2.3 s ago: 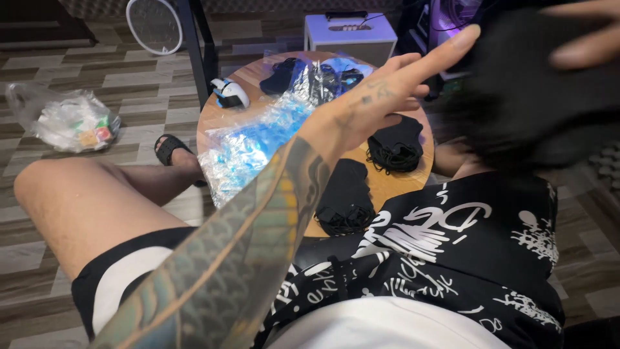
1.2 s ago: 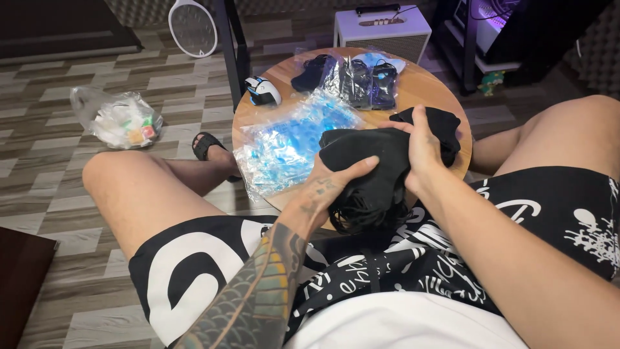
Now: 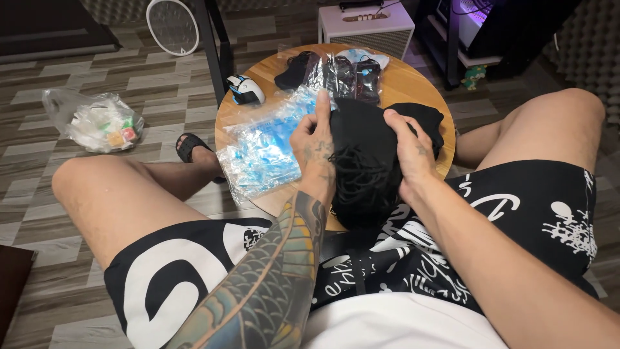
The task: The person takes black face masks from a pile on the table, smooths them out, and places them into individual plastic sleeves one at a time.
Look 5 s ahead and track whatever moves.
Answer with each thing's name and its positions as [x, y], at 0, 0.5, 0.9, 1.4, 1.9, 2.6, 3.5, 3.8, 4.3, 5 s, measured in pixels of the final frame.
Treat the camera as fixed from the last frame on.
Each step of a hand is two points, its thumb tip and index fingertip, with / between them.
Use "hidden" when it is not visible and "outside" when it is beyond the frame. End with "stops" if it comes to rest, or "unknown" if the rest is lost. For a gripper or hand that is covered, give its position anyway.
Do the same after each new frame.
thick stack of black face masks: [364, 145] [373, 107] [359, 168] [359, 210] stops
small bunch of black face masks: hidden hidden hidden hidden hidden [330, 169] [306, 162] [310, 162] [333, 170] [328, 171]
black face mask: hidden hidden hidden hidden hidden hidden [364, 163] [383, 142] [336, 168] [330, 169]
left hand: [325, 97]/[335, 125] [360, 93]/[329, 97] [353, 157]/[327, 150] [324, 167]/[310, 161] [313, 175]/[314, 176] [321, 157]/[322, 166] [305, 158]/[308, 160] [299, 158]/[303, 160] [315, 144]/[321, 158] [320, 157]/[323, 163]
right hand: [385, 110]/[388, 116] [398, 63]/[398, 69] [372, 132]/[377, 128] [377, 142]/[391, 135] [385, 154]/[400, 145] [374, 137]/[375, 135] [384, 152]/[390, 147] [413, 129]/[410, 125] [360, 144]/[358, 139] [356, 140]/[346, 134]

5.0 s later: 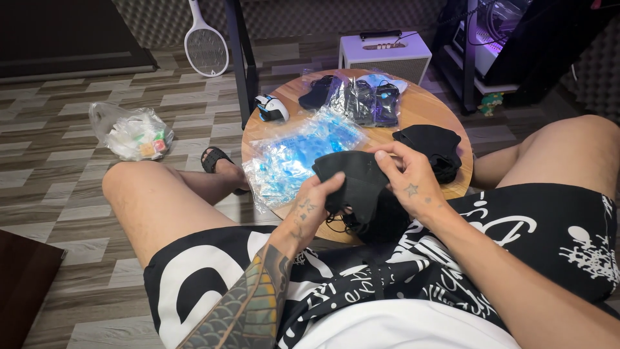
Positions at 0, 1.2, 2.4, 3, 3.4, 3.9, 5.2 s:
small bunch of black face masks: [351, 182] [304, 168] [323, 177] [342, 178] [346, 179] stops
black face mask: hidden [373, 175] [385, 162] [348, 176] [348, 177] [350, 178] hidden
left hand: [345, 168]/[345, 175] [303, 166]/[301, 171] [322, 169]/[320, 174] [335, 170]/[339, 173] [354, 203]/[357, 178] [351, 183]/[356, 172] [314, 152]/[322, 144]
right hand: [377, 155]/[368, 149] [395, 165]/[405, 152] [407, 140]/[405, 135] [363, 160]/[365, 155] [364, 157]/[366, 153] [371, 157]/[371, 156] [364, 154]/[358, 149]

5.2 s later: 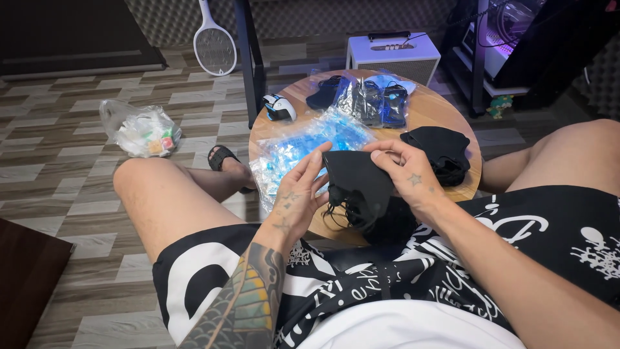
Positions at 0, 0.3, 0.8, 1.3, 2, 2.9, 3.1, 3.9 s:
small bunch of black face masks: [356, 182] [357, 185] [354, 181] [324, 165] [324, 168] [344, 179] [346, 181] [352, 178]
black face mask: hidden hidden hidden [380, 184] [380, 184] [350, 179] [350, 179] hidden
left hand: [322, 153]/[330, 146] [321, 151]/[332, 145] [352, 162]/[359, 168] [320, 168]/[321, 176] [324, 168]/[327, 175] [351, 178]/[351, 185] [359, 182]/[357, 189] [323, 149]/[336, 147]
right hand: [372, 156]/[366, 151] [371, 157]/[363, 151] [367, 149]/[363, 143] [399, 172]/[405, 159] [394, 178]/[403, 167] [362, 153]/[363, 150] [362, 152]/[365, 151] [373, 149]/[366, 144]

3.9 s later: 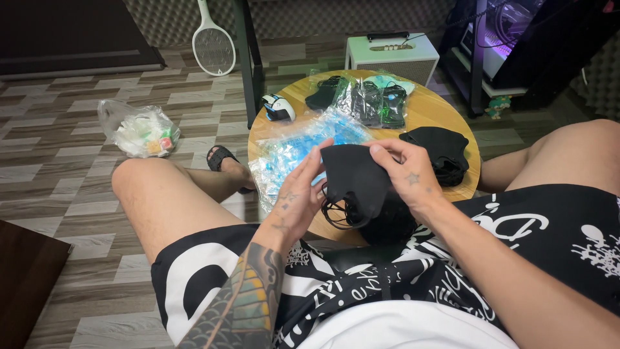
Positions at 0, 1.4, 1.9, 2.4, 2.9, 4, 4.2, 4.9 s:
small bunch of black face masks: [353, 176] [320, 164] [324, 166] [322, 166] [323, 165] [348, 177] [351, 177] [345, 173]
black face mask: hidden [377, 182] [377, 182] [387, 176] [376, 173] [356, 177] [352, 175] hidden
left hand: [323, 147]/[336, 146] [311, 158]/[317, 171] [318, 161]/[325, 173] [318, 160]/[326, 172] [320, 159]/[326, 171] [347, 160]/[355, 183] [316, 138]/[339, 142] [347, 163]/[353, 178]
right hand: [373, 148]/[366, 143] [390, 183]/[397, 165] [394, 179]/[403, 171] [403, 165]/[406, 156] [395, 143]/[387, 134] [361, 149]/[357, 139] [369, 145]/[363, 141] [368, 135]/[358, 136]

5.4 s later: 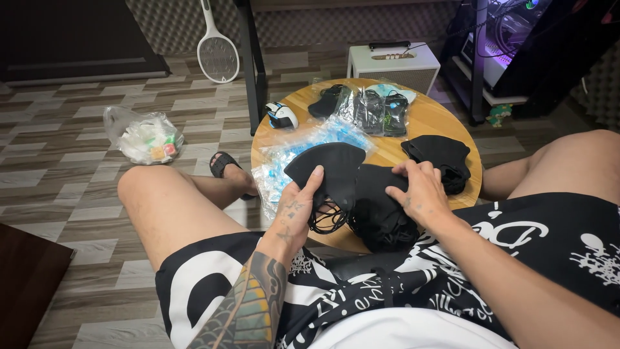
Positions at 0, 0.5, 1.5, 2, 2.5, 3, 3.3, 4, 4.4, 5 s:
small bunch of black face masks: [327, 171] [329, 172] [348, 185] [355, 187] [351, 187] [355, 184] [351, 185] [347, 183] [324, 170] [317, 166]
black face mask: [380, 188] [383, 186] [352, 184] [356, 185] [353, 185] hidden hidden hidden hidden hidden
left hand: [324, 166]/[329, 182] [326, 168]/[330, 184] [355, 180]/[355, 190] [380, 212]/[376, 192] [365, 167]/[370, 181] [328, 152]/[341, 151] [320, 157]/[328, 150] [356, 176]/[357, 189] [324, 165]/[322, 180] [316, 163]/[318, 176]
right hand: [391, 191]/[397, 174] [400, 179]/[408, 169] [356, 153]/[358, 152] [360, 157]/[361, 156] [357, 159]/[360, 154] [368, 153]/[365, 153] [366, 157]/[360, 156] [352, 149]/[342, 144] [372, 148]/[369, 145] [386, 190]/[398, 168]

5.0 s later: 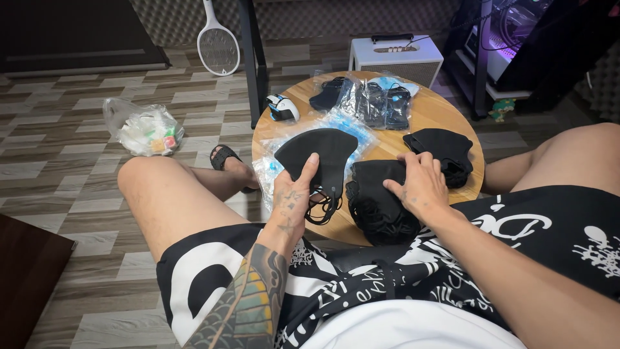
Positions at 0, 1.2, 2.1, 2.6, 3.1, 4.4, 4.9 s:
small bunch of black face masks: [320, 159] [317, 162] [351, 178] [354, 176] [347, 176] [319, 162] [325, 164]
black face mask: [378, 184] [360, 177] [355, 176] [356, 174] hidden hidden hidden
left hand: [318, 156]/[320, 169] [329, 157]/[329, 174] [343, 147]/[362, 168] [315, 147]/[326, 137] [305, 140]/[323, 135] [318, 152]/[317, 168] [322, 153]/[322, 168]
right hand: [388, 184]/[401, 162] [366, 139]/[360, 133] [346, 145]/[350, 141] [364, 142]/[359, 140] [359, 144]/[352, 143] [401, 183]/[410, 171] [410, 170]/[414, 164]

